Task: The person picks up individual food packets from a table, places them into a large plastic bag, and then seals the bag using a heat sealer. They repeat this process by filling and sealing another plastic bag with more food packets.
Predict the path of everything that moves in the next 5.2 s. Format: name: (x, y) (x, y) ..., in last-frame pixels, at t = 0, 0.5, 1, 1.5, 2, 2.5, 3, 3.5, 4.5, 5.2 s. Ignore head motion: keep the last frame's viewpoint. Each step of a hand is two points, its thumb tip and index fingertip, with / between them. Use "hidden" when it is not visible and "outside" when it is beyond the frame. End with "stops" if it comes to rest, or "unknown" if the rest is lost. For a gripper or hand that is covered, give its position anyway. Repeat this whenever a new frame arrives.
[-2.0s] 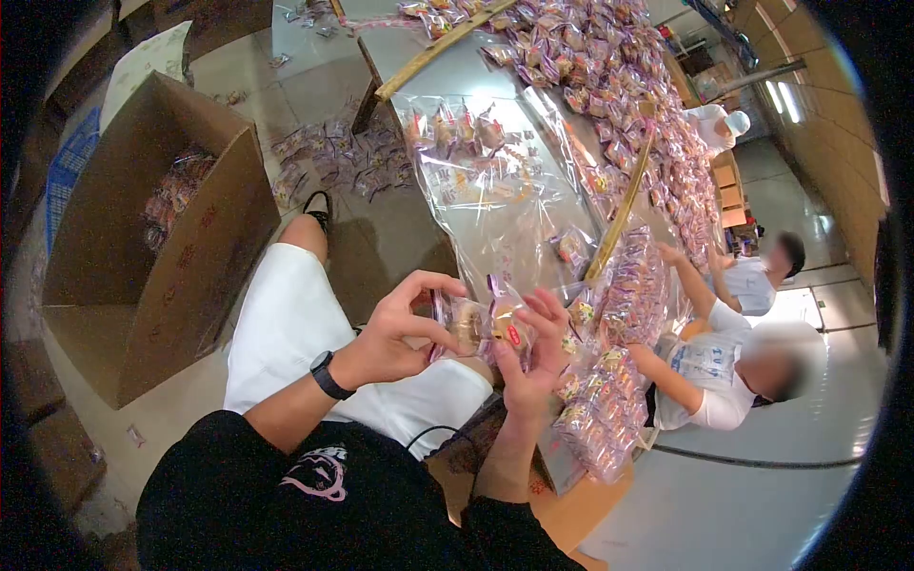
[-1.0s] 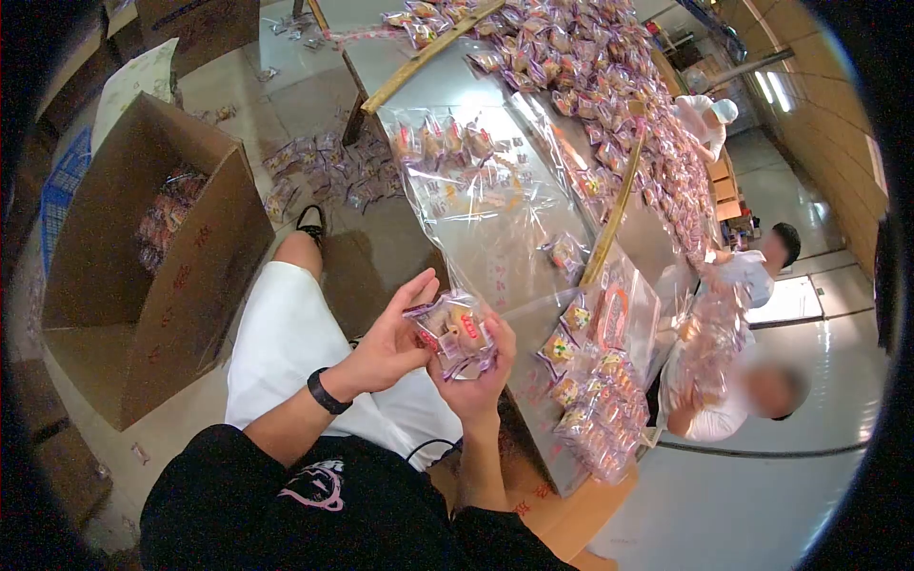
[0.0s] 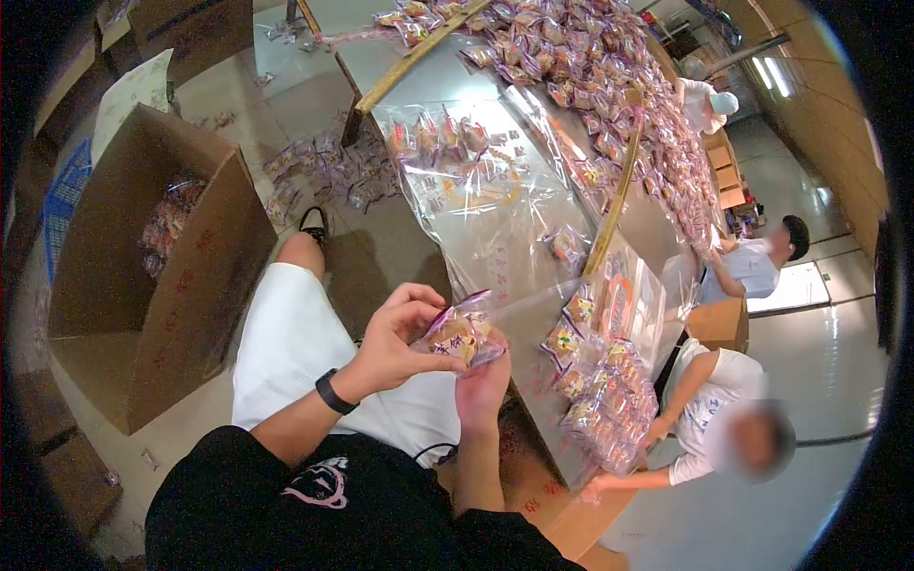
pair of purple-wrapped pastry packets: (461, 335) (448, 333) (501, 357) (544, 322) (515, 244) (510, 161) (492, 132) stops
left hand: (455, 364)/(449, 314) (463, 351)/(456, 314) (507, 366)/(507, 321) (500, 261)/(518, 237) (498, 235)/(504, 223) (507, 232)/(516, 219) (500, 245)/(519, 228) (324, 276)/(325, 264) (332, 272)/(315, 231) (335, 255)/(319, 228)
right hand: (492, 340)/(485, 327) (442, 370)/(463, 351) (477, 381)/(488, 383) (550, 341)/(552, 323) (494, 249)/(507, 233) (501, 149)/(522, 151) (487, 150)/(521, 130) (509, 143)/(525, 136) (582, 252)/(585, 240) (560, 224)/(579, 207)

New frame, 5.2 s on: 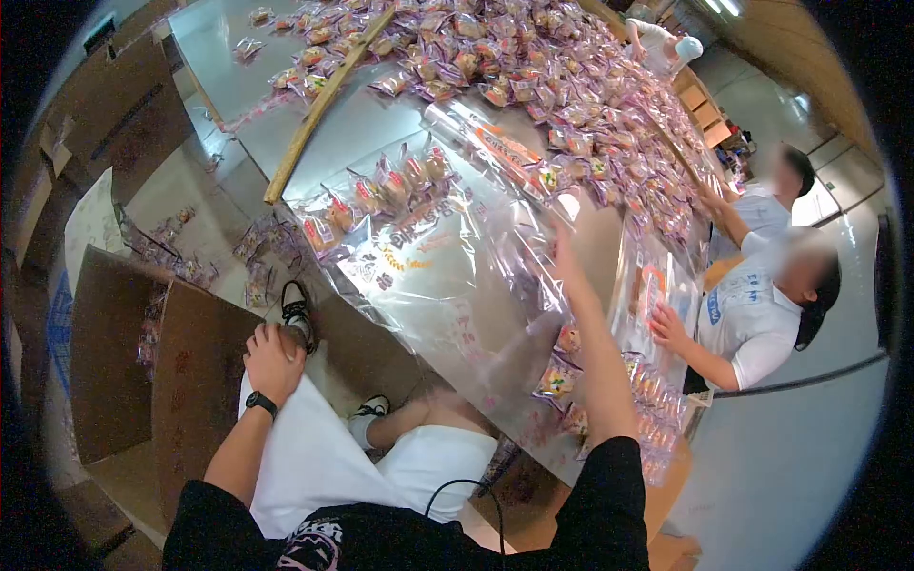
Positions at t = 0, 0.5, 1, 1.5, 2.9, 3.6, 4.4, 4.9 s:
bunch of three purple-wrapped pastry packets: hidden (560, 175) (544, 161) (563, 159) (449, 434) (406, 438) (400, 462) (416, 453)
left hand: (297, 351)/(274, 328) (298, 338)/(273, 313) (319, 333)/(309, 334) (308, 334)/(301, 333) (366, 401)/(396, 381) (393, 428)/(382, 377) (392, 452)/(393, 404) (388, 462)/(389, 404)
right hand: (526, 250)/(544, 222) (552, 173)/(574, 164) (524, 181)/(555, 147) (550, 177)/(570, 147) (461, 433)/(510, 397) (403, 465)/(448, 448) (379, 498)/(417, 476) (403, 479)/(454, 464)

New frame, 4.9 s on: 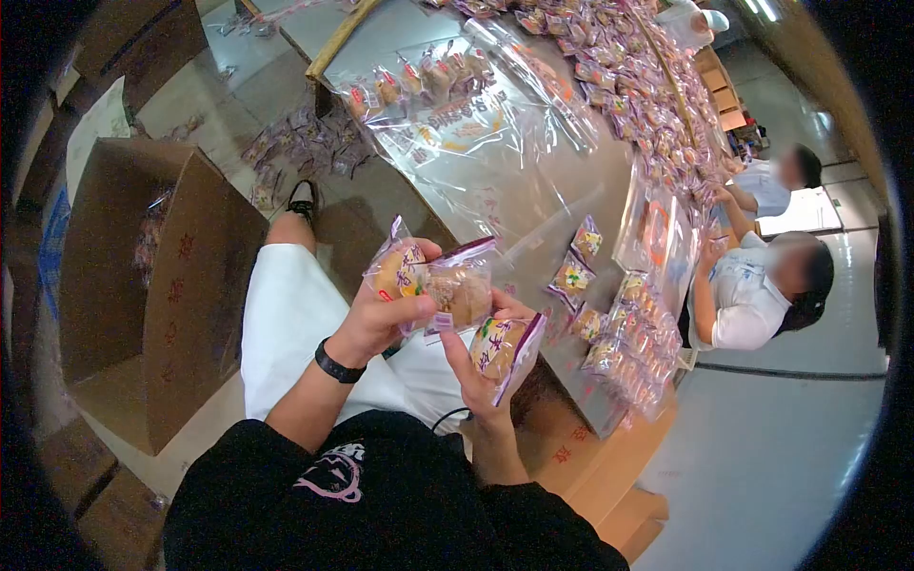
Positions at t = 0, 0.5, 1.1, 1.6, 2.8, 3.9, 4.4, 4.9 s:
bunch of three purple-wrapped pastry packets: (457, 300) (476, 310) (460, 322) (467, 300) (464, 295) (497, 297) (528, 311) (559, 294)
left hand: (429, 304)/(431, 248) (442, 306)/(436, 253) (430, 307)/(442, 267) (394, 251)/(449, 254) (487, 343)/(428, 264) (444, 320)/(453, 278) (483, 308)/(495, 289) (445, 181)/(455, 165)
right hand: (438, 334)/(495, 314) (470, 345)/(529, 328) (440, 372)/(512, 361) (490, 363)/(551, 312) (468, 339)/(533, 271) (431, 347)/(514, 308) (487, 335)/(547, 312) (545, 312)/(584, 281)

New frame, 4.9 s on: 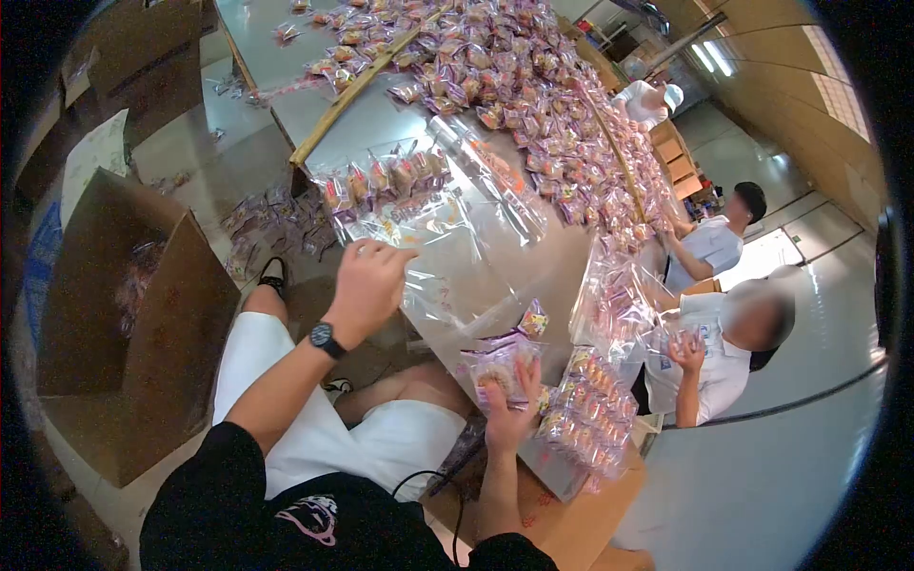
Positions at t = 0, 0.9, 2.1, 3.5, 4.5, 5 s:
large clear printed plastic bag: (421, 240) (410, 246) (404, 231) (396, 221) (396, 221) (432, 233)
bunch of three purple-wrapped pastry packets: (503, 368) (559, 308) (370, 231) (371, 235) (358, 223) (406, 232)
left hand: (401, 271)/(411, 257) (364, 293)/(392, 233) (343, 221)/(327, 204) (350, 216)/(328, 210) (309, 204)/(320, 198) (381, 220)/(356, 212)
right hand: (490, 385)/(526, 356) (586, 326)/(542, 296) (355, 248)/(386, 202) (379, 237)/(383, 214) (343, 251)/(372, 203) (386, 266)/(423, 219)

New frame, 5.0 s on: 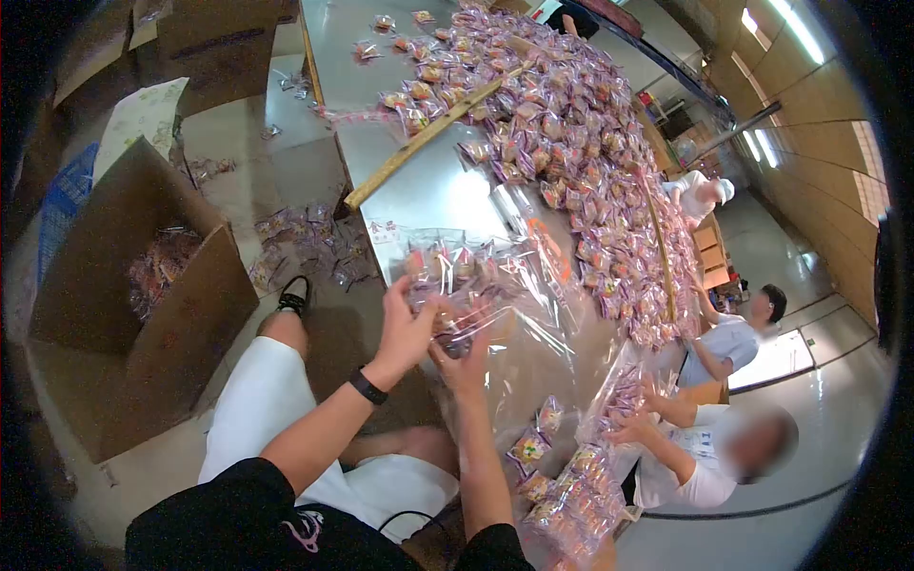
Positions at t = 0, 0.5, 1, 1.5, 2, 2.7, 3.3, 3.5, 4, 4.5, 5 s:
large clear printed plastic bag: (478, 321) (466, 326) (465, 327) (466, 326) (459, 324) (465, 327) (465, 329) (464, 327) (462, 325) stops
bunch of three purple-wrapped pastry packets: (453, 314) (440, 319) (430, 317) (428, 317) (417, 319) (422, 327) stops
left hand: (431, 298)/(405, 278) (410, 322)/(387, 295) (403, 321)/(385, 299) (406, 326)/(386, 300) (413, 321)/(382, 297) (428, 326)/(378, 277) (424, 322)/(385, 266) (423, 321)/(385, 265) (425, 321)/(384, 264) (426, 332)/(380, 264) (421, 327)/(380, 260)
right hand: (423, 342)/(473, 305) (442, 354)/(469, 304) (435, 347)/(460, 302) (428, 285)/(423, 261) (401, 287)/(410, 259) (410, 280)/(420, 250) (407, 291)/(420, 244) (410, 289)/(419, 250) (426, 275)/(438, 250) (407, 301)/(413, 254) (409, 280)/(406, 242)

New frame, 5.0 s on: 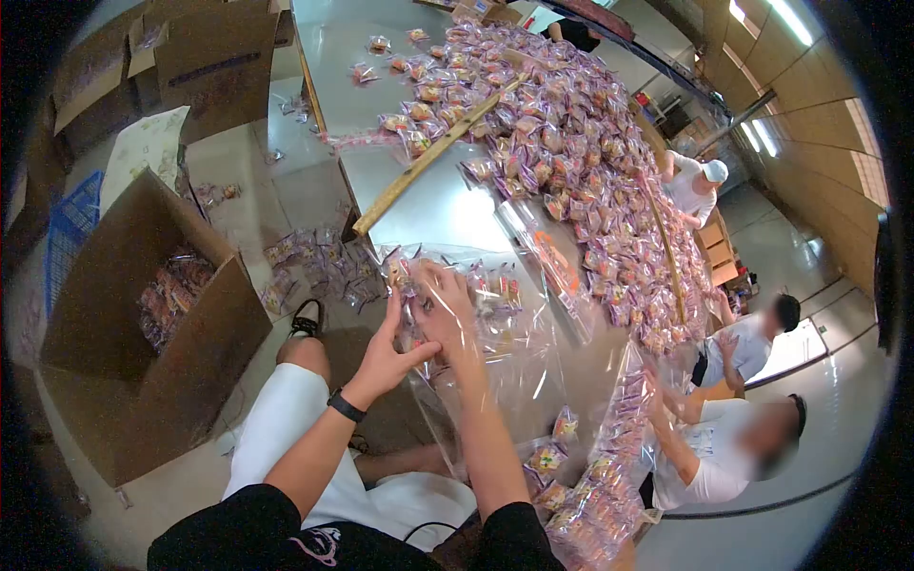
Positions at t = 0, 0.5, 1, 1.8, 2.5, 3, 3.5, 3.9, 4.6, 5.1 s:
large clear printed plastic bag: (471, 340) (468, 343) (467, 342) (467, 343) (464, 343) (461, 339) (461, 336) (463, 335) (452, 337) (461, 330)
left hand: (434, 348)/(391, 284) (431, 347)/(394, 282) (429, 348)/(394, 282) (423, 346)/(392, 280) (421, 343)/(393, 279) (415, 339)/(390, 278) (412, 337)/(387, 275) (410, 335)/(386, 274) (380, 319)/(372, 298) (395, 338)/(380, 306)
right hand: (420, 302)/(415, 266) (428, 294)/(440, 262) (447, 285)/(461, 268) (450, 292)/(457, 268) (462, 306)/(483, 285) (469, 304)/(490, 277) (483, 297)/(499, 274) (494, 288)/(508, 278) (483, 332)/(511, 316) (497, 295)/(506, 285)

